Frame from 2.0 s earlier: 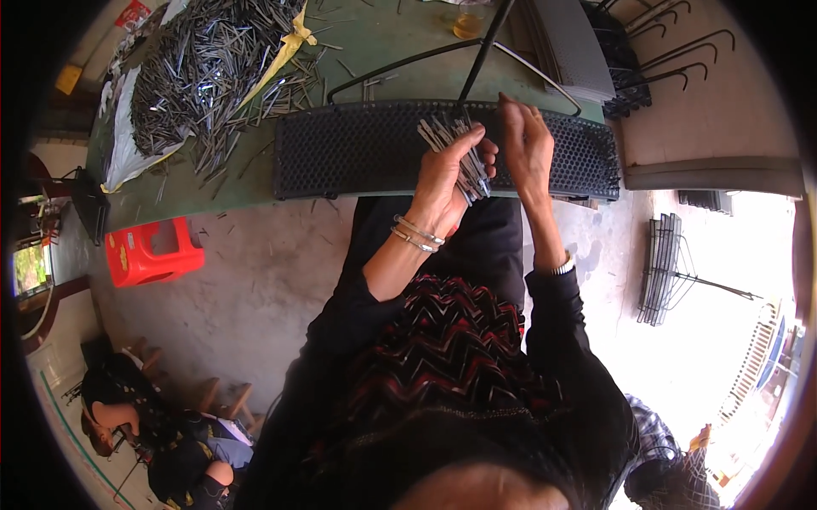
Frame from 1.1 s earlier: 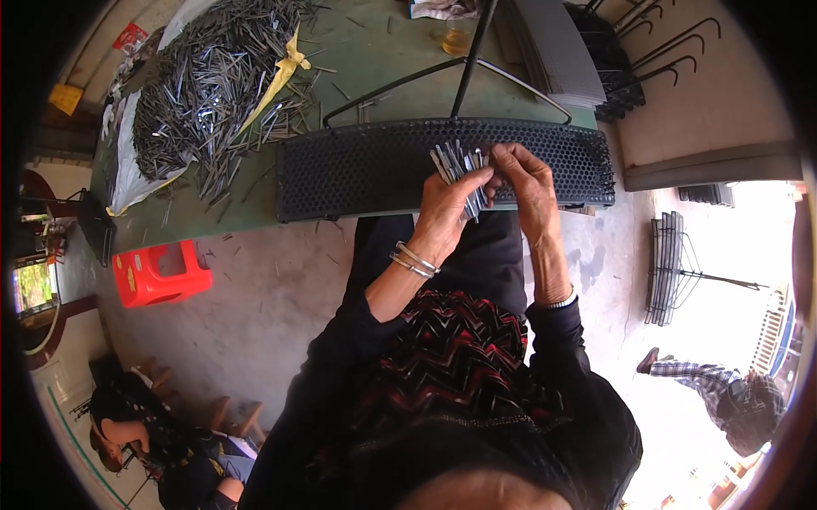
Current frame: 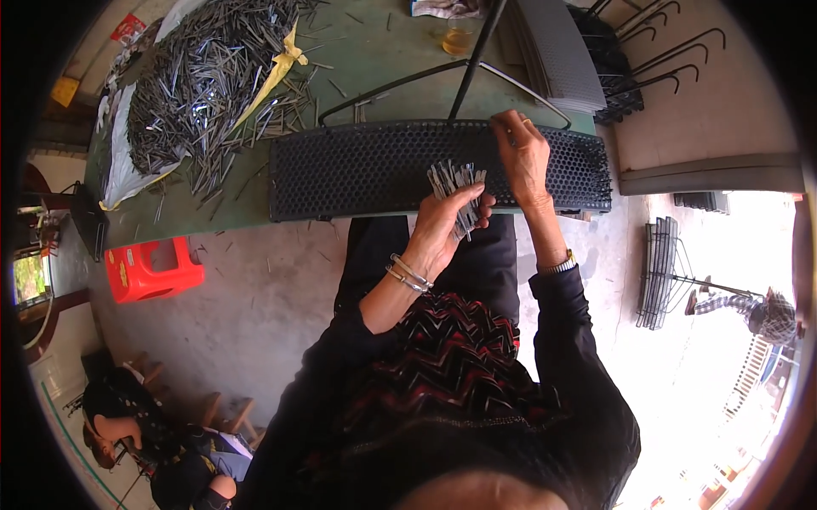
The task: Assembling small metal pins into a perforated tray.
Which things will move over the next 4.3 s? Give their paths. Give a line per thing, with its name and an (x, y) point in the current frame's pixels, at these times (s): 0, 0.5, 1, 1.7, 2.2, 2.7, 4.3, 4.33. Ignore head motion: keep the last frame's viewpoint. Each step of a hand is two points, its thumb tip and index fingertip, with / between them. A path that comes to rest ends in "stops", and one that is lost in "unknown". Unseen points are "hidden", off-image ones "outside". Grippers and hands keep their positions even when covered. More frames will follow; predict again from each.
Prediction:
bundle of thin metal pins: (457, 191) (467, 187) (469, 183) (465, 184) (469, 186) (469, 184) (474, 193) (475, 193)
left hand: (477, 187)/(480, 184) (490, 190)/(492, 188) (493, 184)/(497, 183) (488, 181)/(492, 181) (491, 181)/(492, 182) (492, 182)/(492, 180) (496, 184)/(501, 184) (496, 185)/(502, 185)
right hand: (498, 123)/(502, 119) (497, 178)/(494, 178) (504, 174)/(502, 174) (535, 142)/(534, 140) (522, 117)/(523, 115) (512, 125)/(511, 114) (537, 122)/(535, 116) (535, 121)/(533, 115)

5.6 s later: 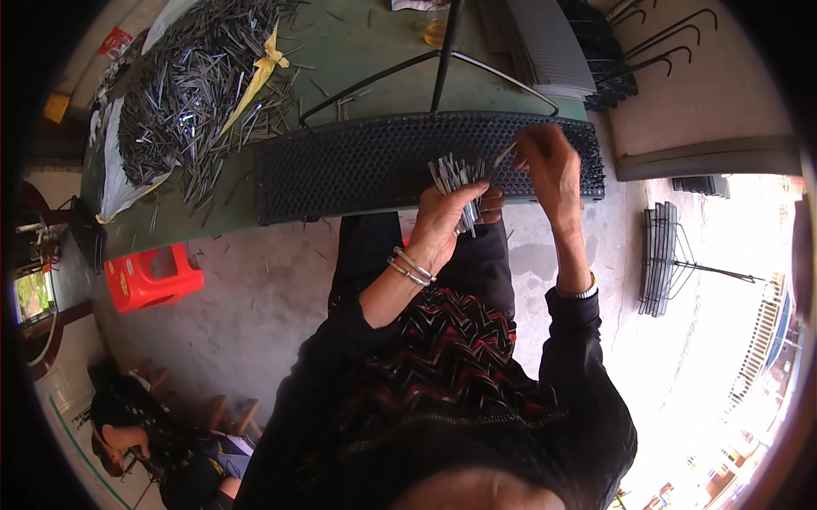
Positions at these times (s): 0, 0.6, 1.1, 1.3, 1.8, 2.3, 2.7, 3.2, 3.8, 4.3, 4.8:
bundle of thin metal pins: (460, 185) (461, 183) (461, 182) (466, 184) (464, 182) (474, 183) (475, 182) (474, 182) (482, 182) stops
left hand: (484, 182)/(489, 180) (484, 179)/(486, 180) (487, 177)/(490, 178) (489, 180)/(491, 182) (492, 181)/(491, 185) (498, 177)/(502, 176) (498, 177)/(503, 175) (497, 180)/(500, 179) (504, 177)/(507, 178) stops
right hand: (525, 139)/(523, 138) (512, 125)/(514, 116) (530, 134)/(531, 133) (536, 113)/(541, 110) (511, 140)/(513, 135) (549, 114)/(552, 112) (535, 113)/(541, 113) (517, 145)/(519, 145) (549, 115)/(553, 115) (546, 115)/(549, 115) (532, 119)/(535, 113)

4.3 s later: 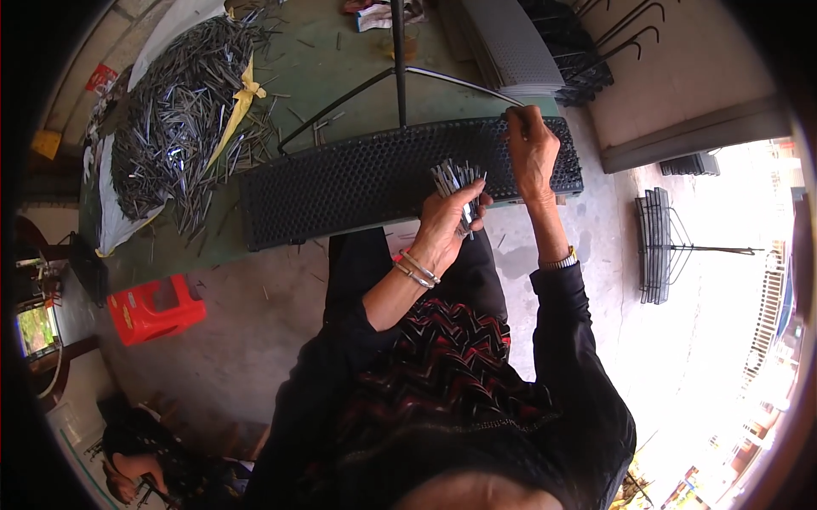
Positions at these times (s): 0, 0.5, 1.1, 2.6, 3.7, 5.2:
right hand: (513, 114)/(516, 114) (500, 120)/(503, 114) (516, 154)/(514, 155) (537, 123)/(535, 121) (516, 122)/(514, 114) (536, 113)/(534, 106)

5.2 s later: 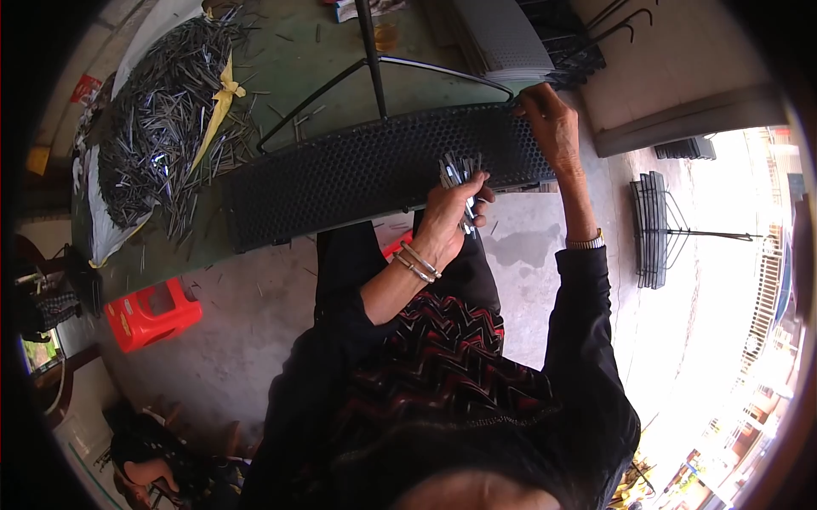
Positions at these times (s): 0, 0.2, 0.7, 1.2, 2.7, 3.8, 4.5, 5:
left hand: (482, 173)/(485, 179) (483, 172)/(483, 182) (480, 173)/(482, 181) (481, 173)/(482, 181) (493, 176)/(493, 174) (496, 178)/(506, 177) (497, 180)/(499, 182) (500, 184)/(503, 183)
right hand: (526, 97)/(523, 91) (519, 103)/(515, 95) (517, 103)/(516, 94) (518, 109)/(516, 99) (508, 141)/(506, 137) (550, 105)/(551, 101) (506, 163)/(502, 161) (514, 175)/(509, 173)

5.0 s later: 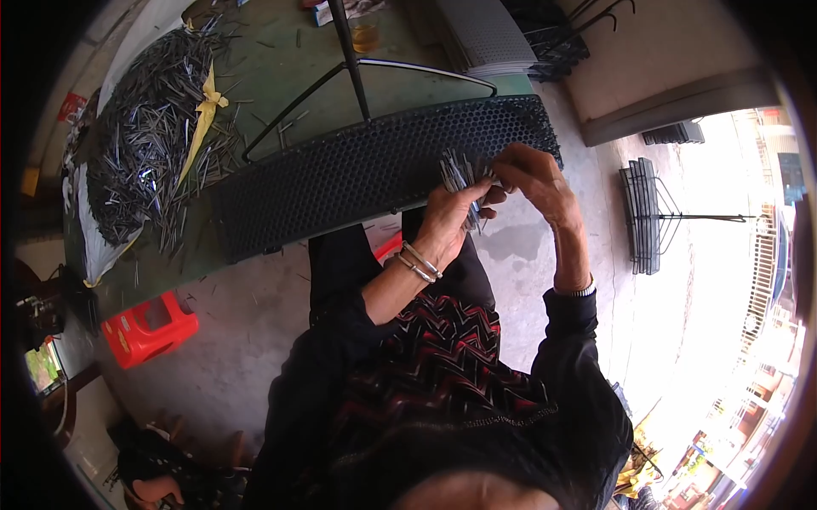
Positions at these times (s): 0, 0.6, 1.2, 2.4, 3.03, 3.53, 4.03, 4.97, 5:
bundle of thin metal pins: (465, 181) (467, 186) (470, 185) (478, 189) (475, 198) (477, 199) (478, 195) (468, 197) (468, 197)
left hand: (488, 180)/(491, 178) (486, 175)/(495, 179) (489, 178)/(499, 180) (498, 192)/(503, 195) (493, 194)/(500, 195) stops
right hand: (502, 170)/(496, 169) (546, 108)/(548, 105) (530, 111)/(530, 105) (514, 174)/(509, 179) (559, 123)/(560, 115) (551, 120)/(550, 115) (540, 122)/(540, 114) (552, 155)/(549, 154) (560, 149)/(558, 148)

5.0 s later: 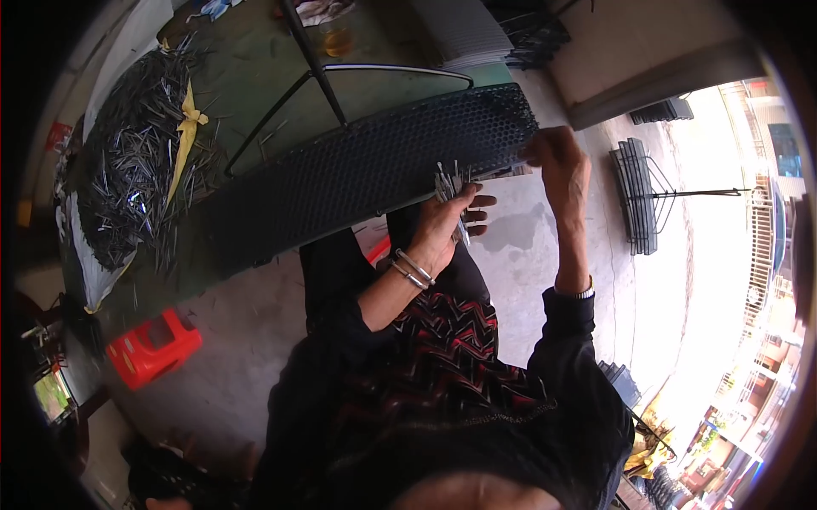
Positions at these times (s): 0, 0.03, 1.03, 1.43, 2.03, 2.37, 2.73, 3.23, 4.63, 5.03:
bundle of thin metal pins: (453, 193) (453, 192) (460, 193) (461, 192) (459, 190) (467, 190) (469, 188) (454, 190) stops
left hand: (477, 188)/(482, 190) (476, 189)/(481, 190) (477, 190)/(483, 197) (478, 187)/(482, 196) (477, 187)/(480, 192) (487, 193)/(488, 193) (492, 197)/(491, 197) (475, 188)/(476, 192) stops
right hand: (535, 143)/(532, 143) (543, 137)/(541, 135) (533, 117)/(533, 113) (528, 116)/(528, 110) (529, 118)/(534, 112) (497, 175)/(494, 172) (503, 176)/(498, 179) (557, 126)/(555, 119) (523, 100)/(522, 95) (511, 98)/(512, 90)

